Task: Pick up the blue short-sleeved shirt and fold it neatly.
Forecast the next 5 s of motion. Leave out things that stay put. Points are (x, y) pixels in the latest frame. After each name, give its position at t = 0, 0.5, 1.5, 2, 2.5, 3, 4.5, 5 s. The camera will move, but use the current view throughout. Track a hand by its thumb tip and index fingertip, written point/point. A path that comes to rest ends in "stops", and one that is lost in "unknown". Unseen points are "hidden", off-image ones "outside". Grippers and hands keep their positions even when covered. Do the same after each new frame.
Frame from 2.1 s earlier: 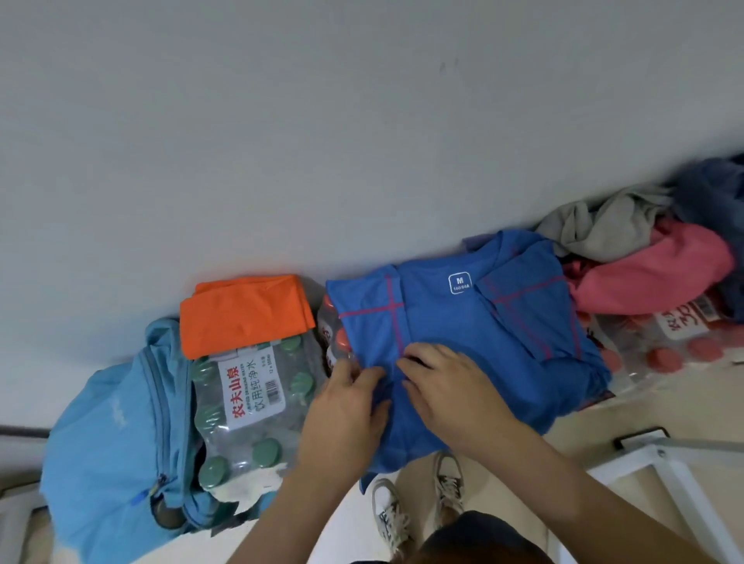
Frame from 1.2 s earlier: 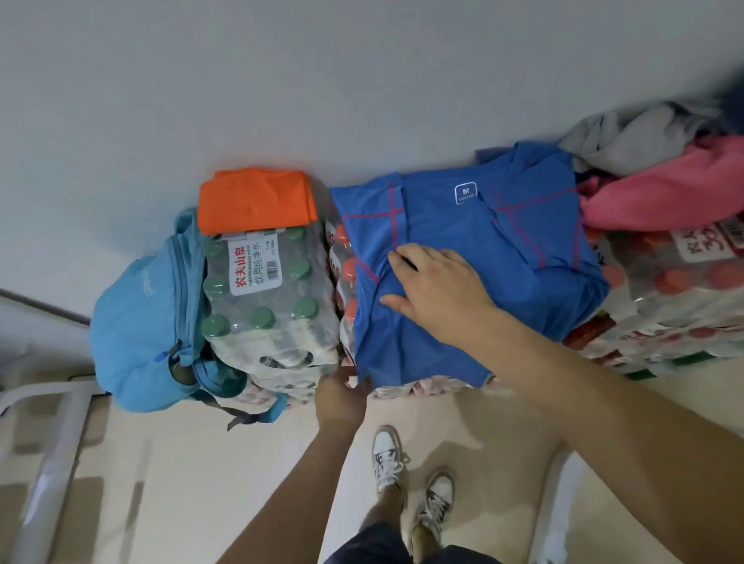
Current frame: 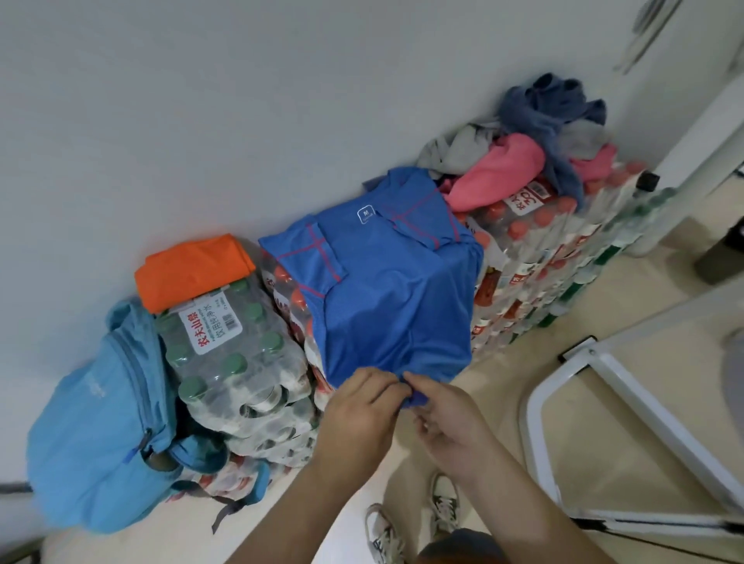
blue short-sleeved shirt: (384, 279) (380, 273) (378, 263) (388, 262) (379, 242) (383, 252) stops
left hand: (401, 390)/(406, 390) (350, 309)/(362, 329) (281, 225)/(292, 231) (279, 240)/(295, 259) (230, 198)/(229, 191) (254, 220)/(251, 221) (310, 328)/(286, 326) (340, 350)/(347, 298)
right hand: (404, 376)/(409, 380) (496, 313)/(489, 300) (435, 359)/(435, 344) (535, 261)/(535, 256) (476, 126)/(474, 110) (426, 157)/(424, 140) (499, 255)/(504, 224) (491, 252)/(500, 220)

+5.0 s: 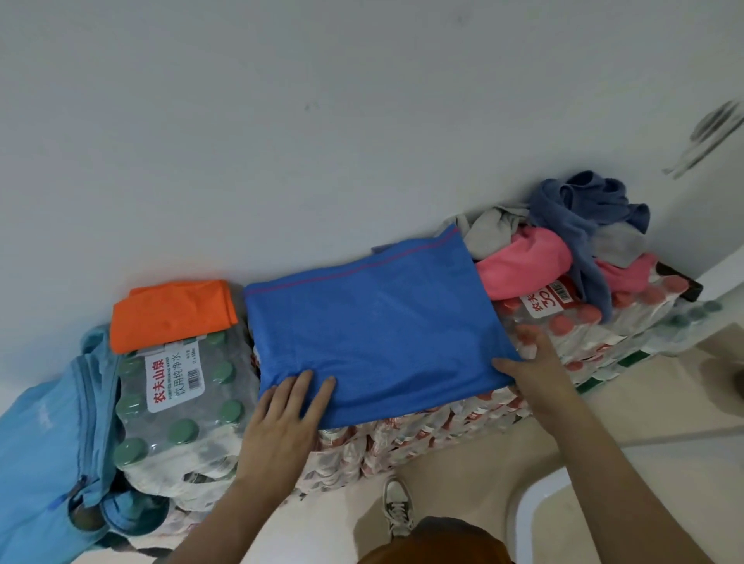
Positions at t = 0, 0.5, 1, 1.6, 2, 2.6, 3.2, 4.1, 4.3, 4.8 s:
blue short-sleeved shirt: (374, 331) (376, 323) (374, 317) (382, 350) (366, 340) (365, 324) (372, 335) (379, 332) (385, 331) (393, 307)
left hand: (304, 435)/(324, 379) (280, 425)/(300, 387) (319, 372)/(304, 366) (268, 290)/(270, 271) (274, 288)/(268, 295) (294, 270)/(305, 259) (343, 276)/(358, 259) (370, 276)/(351, 263) (346, 294)/(332, 282) (352, 273)/(353, 241)
right hand: (493, 359)/(510, 324) (444, 405)/(427, 352) (447, 346)/(443, 325) (506, 225)/(494, 223) (419, 247)/(420, 250) (393, 231)/(398, 247) (370, 254)/(364, 263) (368, 245)/(367, 262) (383, 241)/(372, 250) (402, 212)/(391, 219)

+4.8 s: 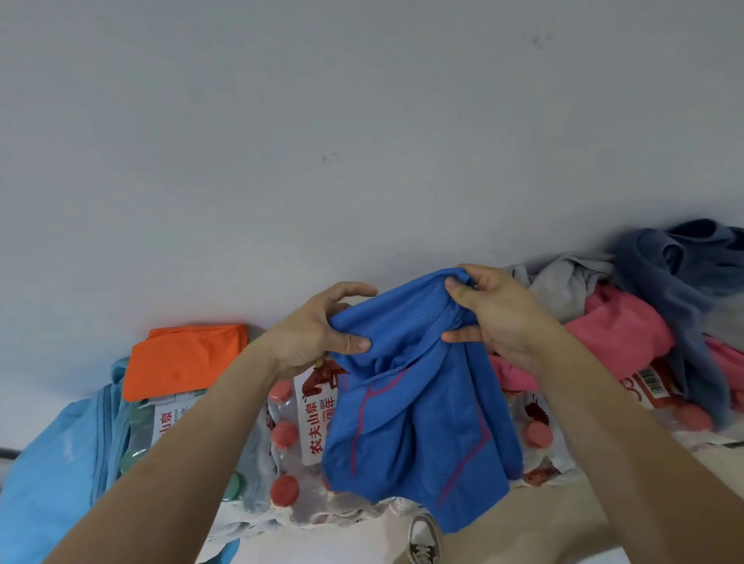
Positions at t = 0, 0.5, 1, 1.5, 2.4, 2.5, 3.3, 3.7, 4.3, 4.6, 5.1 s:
blue short-sleeved shirt: (418, 401) (405, 375) (626, 465) (411, 426) (375, 434) (375, 433) (366, 386) (364, 393) (292, 433) (275, 435) (268, 452)
left hand: (371, 352)/(378, 307) (349, 308)/(371, 302) (620, 380)/(626, 346) (334, 411)/(326, 409) (336, 383)/(328, 354) (334, 382)/(319, 362) (302, 417)/(278, 390) (298, 425)/(279, 380) (201, 468)/(190, 406) (181, 473)/(182, 388) (280, 457)/(272, 368)
right hand: (440, 278)/(425, 286) (447, 318)/(441, 294) outside (368, 330)/(357, 326) (424, 379)/(414, 344) (433, 364)/(435, 350) (330, 402)/(345, 364) (343, 420)/(324, 356) (220, 458)/(242, 396) (214, 427)/(226, 393) (254, 429)/(252, 416)

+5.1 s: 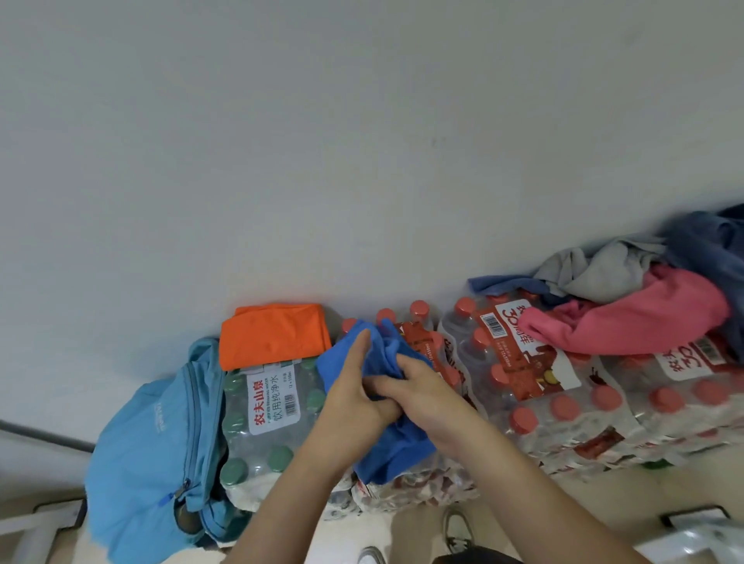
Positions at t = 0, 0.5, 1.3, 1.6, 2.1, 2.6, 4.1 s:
blue short-sleeved shirt: (378, 401) (379, 405) (388, 403) (390, 406) (394, 411) (407, 353) (394, 366)
left hand: (390, 405)/(377, 329) (366, 366)/(385, 352) (396, 357)/(391, 344) (401, 354)/(380, 336) (390, 378)/(400, 345) (380, 325)/(389, 318) (420, 420)/(418, 408)
right hand: (364, 381)/(357, 373) (411, 391)/(389, 356) (435, 445)/(447, 389) (449, 423)/(449, 389) (444, 412)/(439, 381) (466, 362)/(447, 348) (440, 388)/(435, 386)

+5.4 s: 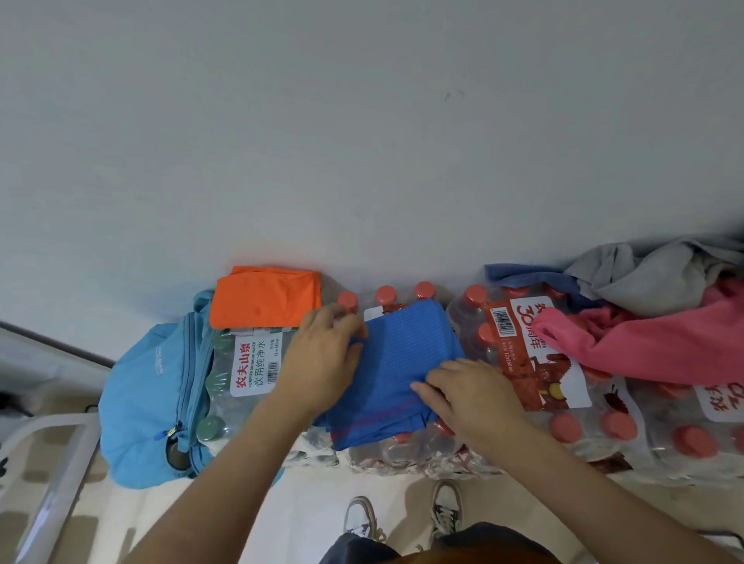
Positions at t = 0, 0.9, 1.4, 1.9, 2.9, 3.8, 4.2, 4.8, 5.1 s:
blue short-sleeved shirt: (389, 372) (395, 351) (392, 358) (375, 365) (365, 369) (377, 352) (377, 354) (266, 294) (262, 290)
left hand: (354, 345)/(359, 339) (357, 377)/(365, 374) (338, 418)/(356, 410) (349, 363)/(335, 391) (357, 418)/(361, 367) (357, 376)/(329, 332) (334, 350)/(318, 330) (215, 285)/(222, 263) (230, 287)/(227, 263)
right hand: (415, 380)/(437, 403) (358, 441)/(369, 381) (392, 459)/(372, 398) (399, 359)/(398, 340) (381, 350)/(363, 349) (391, 332)/(402, 325) (396, 335)/(408, 308) (293, 282)/(296, 265) (252, 302)/(271, 286)

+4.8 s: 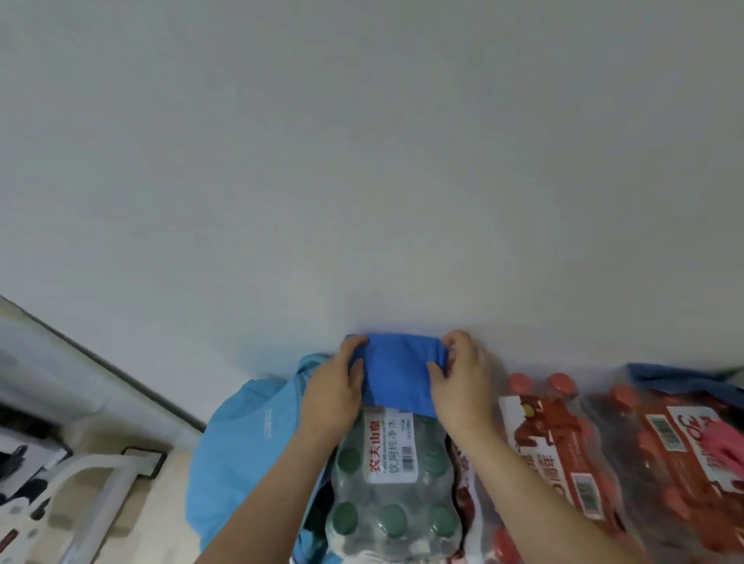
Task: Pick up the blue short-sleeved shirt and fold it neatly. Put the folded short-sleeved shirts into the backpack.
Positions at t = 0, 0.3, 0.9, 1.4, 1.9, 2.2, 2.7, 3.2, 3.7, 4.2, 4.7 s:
light blue backpack: (253, 454) (253, 454) (268, 456) (254, 455) (266, 468) (257, 462) (291, 460) (288, 464) (276, 456) (267, 475) (277, 479)
left hand: (358, 357)/(364, 335) (367, 359)/(366, 335) (314, 464)/(310, 423) (169, 451)/(192, 427) (171, 474)/(168, 463) (213, 456)/(214, 416) (236, 452)/(246, 405) (249, 445)/(265, 444) (202, 438)/(205, 394) (243, 463)/(266, 443) (362, 357)/(346, 364)
right hand: (435, 363)/(440, 345) (397, 380)/(407, 363) (379, 435)/(381, 408) (277, 488)/(300, 438) (290, 457)/(329, 441) (267, 420)/(267, 434) (309, 434)/(314, 441) (263, 441)/(290, 465) (331, 487)/(314, 475) (291, 456)/(308, 432) (389, 398)/(411, 362)

